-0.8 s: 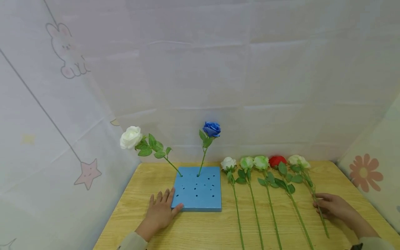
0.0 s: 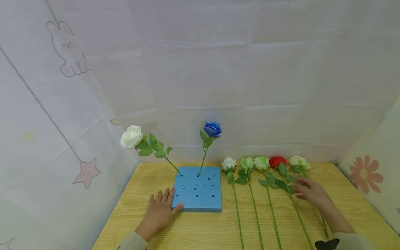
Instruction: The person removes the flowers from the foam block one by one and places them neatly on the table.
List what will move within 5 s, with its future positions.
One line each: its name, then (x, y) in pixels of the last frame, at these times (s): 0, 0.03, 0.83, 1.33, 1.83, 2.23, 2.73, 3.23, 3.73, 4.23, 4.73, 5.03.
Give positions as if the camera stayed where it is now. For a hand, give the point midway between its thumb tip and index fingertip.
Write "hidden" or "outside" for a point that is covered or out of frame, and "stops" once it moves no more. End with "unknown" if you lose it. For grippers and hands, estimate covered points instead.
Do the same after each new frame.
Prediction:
blue rose: (206, 146) (206, 146) (206, 146) (206, 146) (206, 146) (206, 146) (206, 146) (206, 146) (206, 146) (208, 144) (209, 140) (214, 141)
right hand: (288, 181) (285, 180) (241, 168) (225, 165) (217, 163) (210, 161) (203, 160) (199, 159) (196, 161) (197, 158) (200, 155) (204, 156)

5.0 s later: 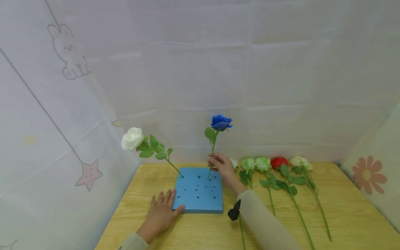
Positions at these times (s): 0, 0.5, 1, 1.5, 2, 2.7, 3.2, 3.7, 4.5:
blue rose: (214, 142) (218, 145) (229, 149) (238, 152) (256, 153) (284, 155) (305, 161) (319, 170) (328, 177)
right hand: (204, 157) (209, 162) (219, 167) (230, 169) (246, 169) (276, 171) (301, 176) (318, 186) (326, 192)

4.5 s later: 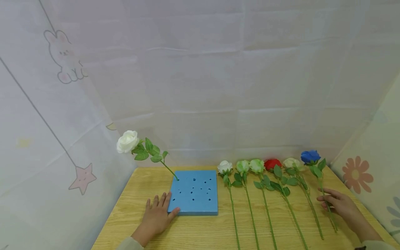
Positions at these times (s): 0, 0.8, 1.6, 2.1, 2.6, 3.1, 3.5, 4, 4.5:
right hand: (318, 192) (319, 190) (319, 186) (303, 178) (275, 170) (249, 165) (234, 163) (219, 162) (206, 163)

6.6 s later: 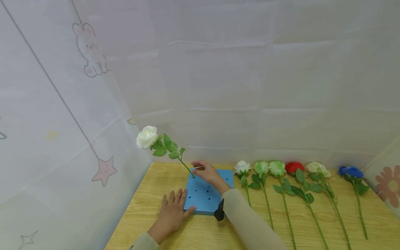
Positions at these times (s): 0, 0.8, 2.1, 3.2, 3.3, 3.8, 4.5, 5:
large white rose: (168, 150) (167, 150) (177, 134) (218, 131) (222, 132) (243, 137) (270, 146) (301, 159)
right hand: (186, 167) (181, 169) (184, 159) (218, 162) (222, 164) (240, 169) (269, 179) (297, 190)

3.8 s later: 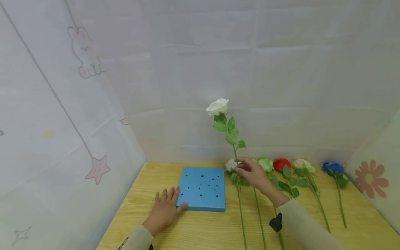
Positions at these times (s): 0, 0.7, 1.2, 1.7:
large white rose: (231, 135) (256, 143) (284, 154) hidden
right hand: (230, 165) (256, 174) (282, 184) unknown

